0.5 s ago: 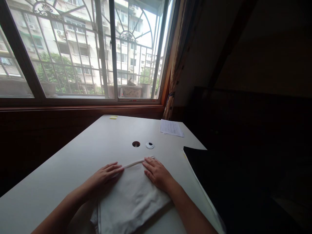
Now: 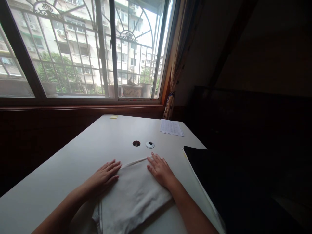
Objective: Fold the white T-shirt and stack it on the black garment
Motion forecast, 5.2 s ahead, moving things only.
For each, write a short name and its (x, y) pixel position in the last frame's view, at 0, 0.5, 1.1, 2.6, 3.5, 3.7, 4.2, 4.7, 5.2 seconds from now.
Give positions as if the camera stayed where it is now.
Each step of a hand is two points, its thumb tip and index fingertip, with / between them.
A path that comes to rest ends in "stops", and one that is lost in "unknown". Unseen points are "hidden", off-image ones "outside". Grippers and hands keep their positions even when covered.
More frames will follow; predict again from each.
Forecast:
white T-shirt: (134, 194) (136, 192) (140, 191) (142, 193) (142, 191) (142, 191) (144, 191) (144, 190) (148, 190)
left hand: (117, 177)/(122, 166) (114, 172)/(120, 162) (113, 184)/(120, 171) (116, 188)/(112, 189) (125, 183)/(133, 176) (126, 183)/(132, 180) (125, 182)/(128, 186) (119, 168)/(122, 166) (131, 164)/(130, 154)
right hand: (149, 166)/(147, 158) (166, 175)/(161, 166) (166, 160)/(166, 158) (164, 163)/(166, 163) (159, 165)/(162, 156) (159, 168)/(161, 156) (156, 173)/(158, 157) (158, 173)/(163, 159) (169, 207)/(169, 182)

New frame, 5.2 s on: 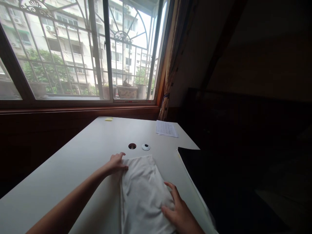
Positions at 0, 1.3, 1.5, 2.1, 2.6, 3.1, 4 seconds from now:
white T-shirt: (144, 194) (214, 179) (215, 179) (218, 182) (217, 184) (211, 179) (214, 181)
left hand: (127, 168)/(126, 157) (191, 155)/(180, 147) (191, 161)/(183, 151) (218, 216)/(221, 212) (218, 219)/(211, 215) (219, 218)/(215, 216) (201, 194)/(203, 195)
right hand: (164, 209)/(164, 184) (240, 188)/(243, 182) (238, 189)/(242, 181) (245, 203)/(243, 193) (220, 165)/(219, 165) (208, 150)/(208, 147) (182, 155)/(180, 150)

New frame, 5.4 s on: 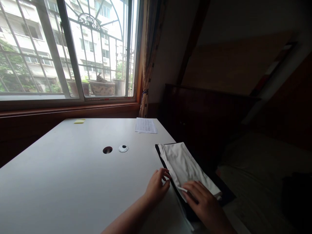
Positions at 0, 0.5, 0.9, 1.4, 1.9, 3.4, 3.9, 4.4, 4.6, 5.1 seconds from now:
left hand: (167, 183)/(170, 174) (173, 196)/(182, 183) (175, 192)/(181, 180) (182, 194)/(190, 187) (178, 180)/(183, 181) (164, 162)/(165, 153) (164, 162)/(164, 152) (163, 161)/(163, 151) (160, 161)/(163, 152) (159, 161)/(162, 152)
right hand: (186, 192)/(181, 187) (193, 199)/(189, 197) (208, 180)/(211, 176) (212, 176)/(212, 171) (212, 180)/(213, 174) (179, 149)/(179, 145) (185, 163)/(182, 154) (175, 164)/(173, 155) (165, 174)/(164, 160) (182, 167)/(179, 158)

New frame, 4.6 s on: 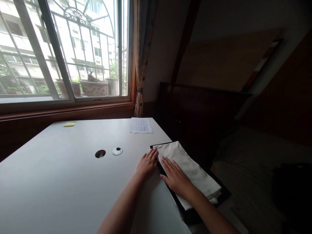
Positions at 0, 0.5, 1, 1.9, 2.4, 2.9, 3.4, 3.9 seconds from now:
left hand: (156, 161)/(158, 152) (155, 161)/(158, 152) (153, 163)/(158, 152) (148, 161)/(151, 148) (142, 157)/(145, 147) (142, 158)/(145, 150) (149, 168)/(149, 159) (126, 195)/(128, 177)
right hand: (161, 175)/(160, 161) (178, 167)/(175, 158) (189, 161)/(191, 156) (171, 146)/(172, 143) (152, 162)/(153, 150) (180, 163)/(179, 155) (199, 177)/(199, 168) (169, 206)/(166, 182)

